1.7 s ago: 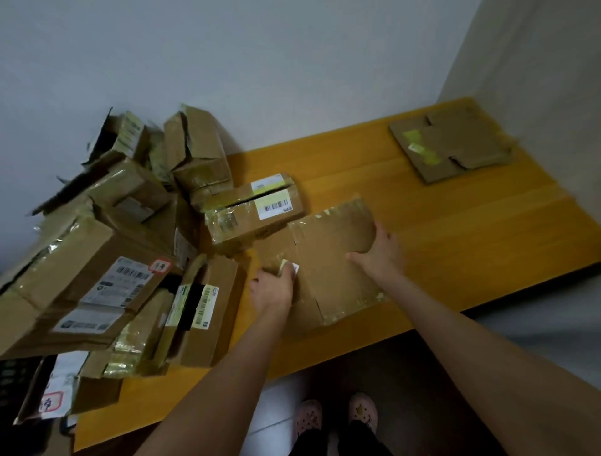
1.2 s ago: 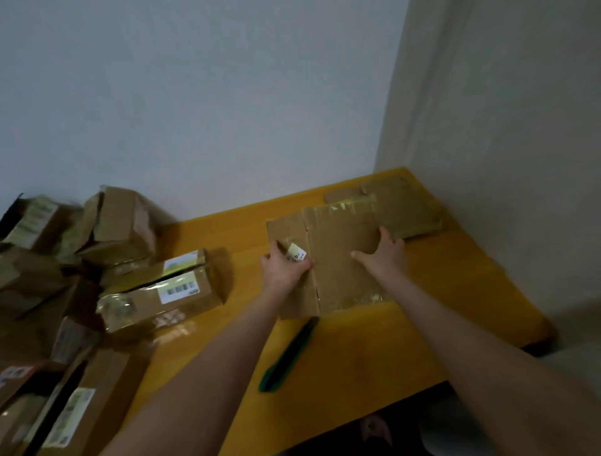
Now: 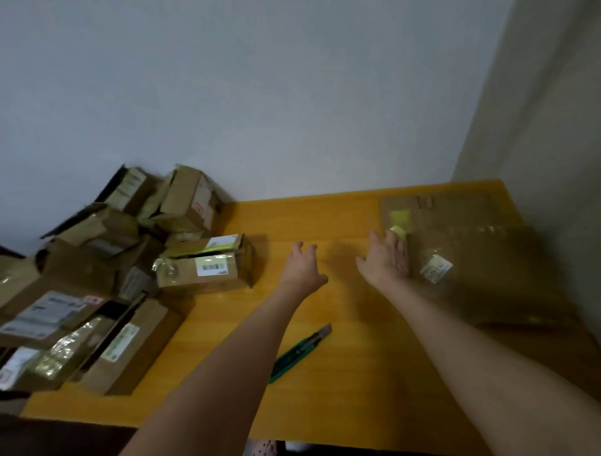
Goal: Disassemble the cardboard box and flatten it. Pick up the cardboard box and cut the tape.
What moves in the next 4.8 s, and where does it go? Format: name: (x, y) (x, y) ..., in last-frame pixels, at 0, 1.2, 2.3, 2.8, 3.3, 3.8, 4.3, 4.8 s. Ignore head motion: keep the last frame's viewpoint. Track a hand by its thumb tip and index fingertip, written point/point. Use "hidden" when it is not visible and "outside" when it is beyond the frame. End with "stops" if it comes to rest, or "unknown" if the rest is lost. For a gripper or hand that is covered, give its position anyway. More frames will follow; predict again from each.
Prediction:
small taped cardboard box with barcode label: (204, 264) (204, 260) (219, 295) (218, 307) (223, 305) (219, 307) (217, 311) (217, 311)
green utility knife: (299, 354) (299, 354) (299, 354) (299, 354) (305, 348) (284, 331) (256, 352) (247, 363)
left hand: (325, 275)/(311, 243) (156, 257)/(145, 240) (174, 271)/(170, 253) (190, 326)/(193, 269) (206, 342)/(223, 276) (204, 346)/(222, 282) (196, 351)/(220, 287) (197, 351)/(220, 287)
right hand: (359, 253)/(371, 231) (210, 276)/(236, 253) (229, 288)/(256, 284) (225, 315)/(255, 288) (257, 356)/(279, 352) (258, 347)/(270, 348) (229, 347)/(243, 345) (221, 363)/(234, 353)

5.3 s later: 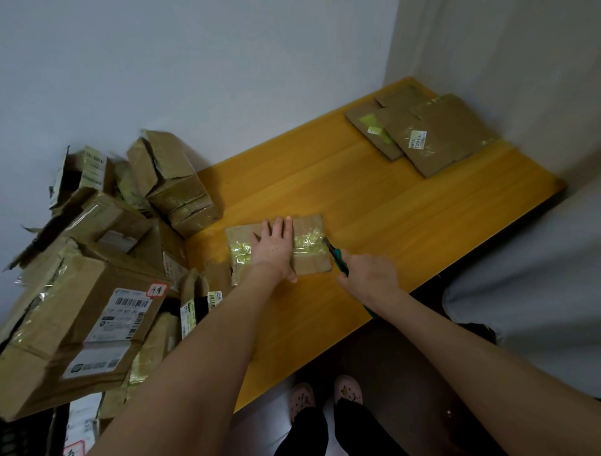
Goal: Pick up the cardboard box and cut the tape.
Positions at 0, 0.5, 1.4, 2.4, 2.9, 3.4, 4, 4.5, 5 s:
small taped cardboard box with barcode label: (282, 248) (282, 248) (291, 232) (287, 238) (285, 232) (279, 239) stops
green utility knife: (344, 266) (350, 278) (335, 214) (322, 231) (340, 217) (344, 234) (356, 253) (358, 262) (369, 254)
left hand: (297, 280)/(287, 214) (296, 281)/(289, 214) (266, 226)/(242, 204) (289, 239)/(261, 206) (298, 265)/(295, 200) (304, 268)/(295, 203) (301, 274)/(292, 208) (303, 274)/(293, 209) (304, 268)/(292, 208)
right hand: (340, 267)/(344, 259) (345, 278)/(348, 270) (338, 216)/(349, 216) (323, 230)/(323, 236) (339, 217)/(339, 223) (337, 232)/(336, 241) (341, 255)/(341, 236) (343, 264)/(343, 244) (350, 246)/(350, 257)

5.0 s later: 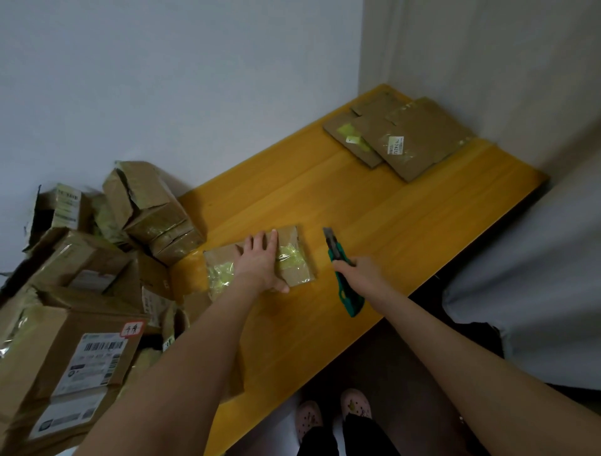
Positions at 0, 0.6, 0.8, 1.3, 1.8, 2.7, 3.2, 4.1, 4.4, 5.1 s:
small taped cardboard box with barcode label: (262, 262) (266, 256) (260, 260) (261, 261) (263, 265) (261, 271) (255, 257) (260, 255) (264, 259) (277, 256)
green utility knife: (343, 273) (290, 213) (269, 214) (280, 250) (267, 256) (265, 281) (284, 286) (327, 268) (327, 252) (338, 289)
left hand: (289, 288)/(271, 227) (248, 218)/(224, 196) (235, 229)/(219, 217) (239, 228)/(228, 211) (240, 230)/(229, 217) (220, 241)/(220, 243) (204, 237)/(201, 240) (245, 259)/(224, 229) (258, 264)/(240, 224) (278, 257)/(237, 239)
right hand: (332, 262)/(334, 273) (291, 201)/(290, 208) (270, 204)/(271, 211) (278, 235)/(285, 243) (279, 261)/(273, 234) (290, 288)/(280, 276) (295, 292)/(293, 274) (326, 266)/(336, 267) (324, 247)/(326, 254) (288, 244)/(309, 222)

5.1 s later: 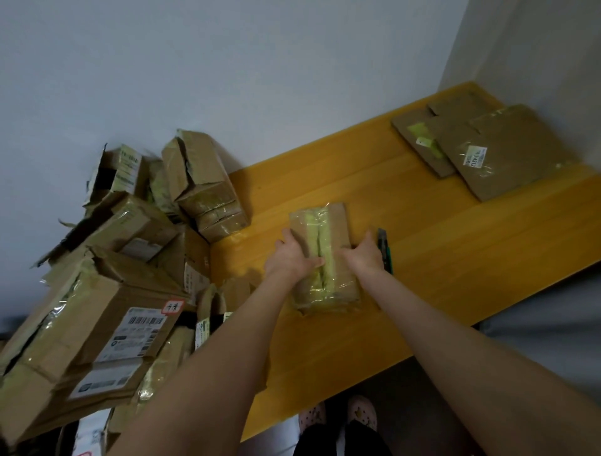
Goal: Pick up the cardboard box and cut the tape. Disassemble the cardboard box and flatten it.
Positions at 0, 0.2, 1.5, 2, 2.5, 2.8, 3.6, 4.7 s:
small taped cardboard box with barcode label: (324, 257) (323, 262) (332, 247) (342, 243) (331, 250) (335, 254) (333, 271) (335, 232)
left hand: (325, 259)/(284, 230) (331, 265)/(289, 240) (299, 245)/(306, 240) (310, 219)/(308, 239) (264, 216)/(271, 228) (281, 216)/(291, 234) (305, 207)/(303, 230) (240, 196)/(276, 220)
right hand: (338, 248)/(364, 227) (324, 261)/(345, 254) (350, 246)/(361, 234) (362, 233)/(402, 205) (394, 224)/(397, 231) (405, 238)/(441, 195) (373, 207)/(368, 214) (416, 217)/(405, 224)

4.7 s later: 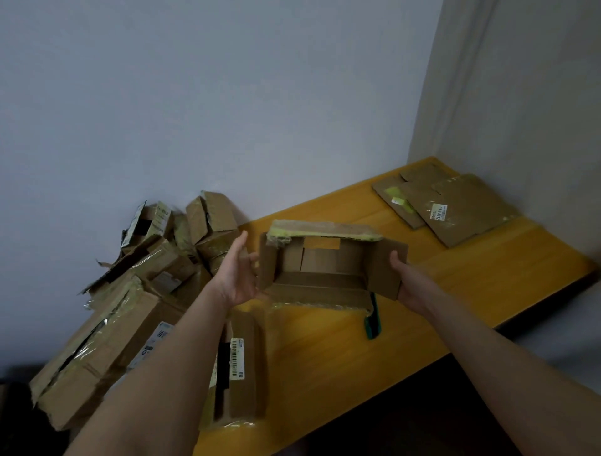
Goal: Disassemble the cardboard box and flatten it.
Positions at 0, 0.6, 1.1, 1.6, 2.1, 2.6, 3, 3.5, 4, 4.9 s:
small taped cardboard box with barcode label: (324, 265) (321, 267) (319, 282) (320, 273) (325, 272) (319, 269) (325, 267) (342, 271) (324, 292) (318, 301)
left hand: (252, 236)/(278, 257) (279, 248)/(285, 259) (286, 267)/(278, 262) (290, 270)/(268, 241) (289, 239)/(276, 244) (280, 243)/(264, 245) (279, 286)/(276, 265) (293, 283)/(269, 296) (304, 275)/(291, 287) (286, 295)/(274, 286)
right hand: (385, 252)/(379, 260) (362, 265)/(367, 255) (359, 276)/(359, 271) (356, 302)/(354, 267) (334, 268)/(368, 264) (369, 248)/(365, 260) (380, 247)/(369, 254) (398, 240)/(373, 236) (372, 238)/(351, 237) (348, 298)/(352, 283)

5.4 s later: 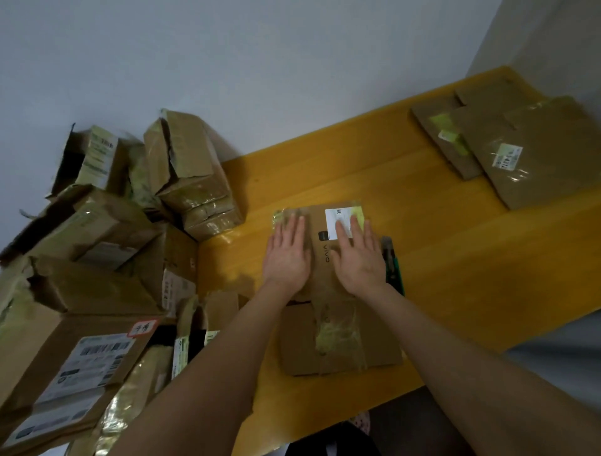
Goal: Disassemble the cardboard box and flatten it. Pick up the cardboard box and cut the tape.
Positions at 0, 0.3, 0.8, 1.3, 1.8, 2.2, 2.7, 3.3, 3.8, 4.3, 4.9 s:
small taped cardboard box with barcode label: (331, 290) (329, 293) (331, 286) (329, 284) (326, 284) (325, 277) (368, 187) (489, 122) (519, 141) (525, 133) (525, 133)
left hand: (307, 243)/(298, 212) (318, 250)/(313, 224) (317, 265)/(313, 237) (325, 304)/(315, 275) (302, 285)/(273, 255) (290, 258)/(284, 261) (347, 154)/(329, 151) (509, 91)/(478, 93) (531, 136)/(491, 114) (421, 176)/(392, 138) (271, 268)/(253, 235)
right hand: (331, 247)/(340, 218) (322, 251)/(326, 226) (327, 256)/(327, 230) (329, 302)/(331, 272) (345, 301)/(358, 256) (330, 304)/(355, 262) (400, 181)/(447, 151) (553, 97)/(585, 76) (536, 132)/(560, 93) (437, 146)/(444, 116) (283, 252)/(289, 219)

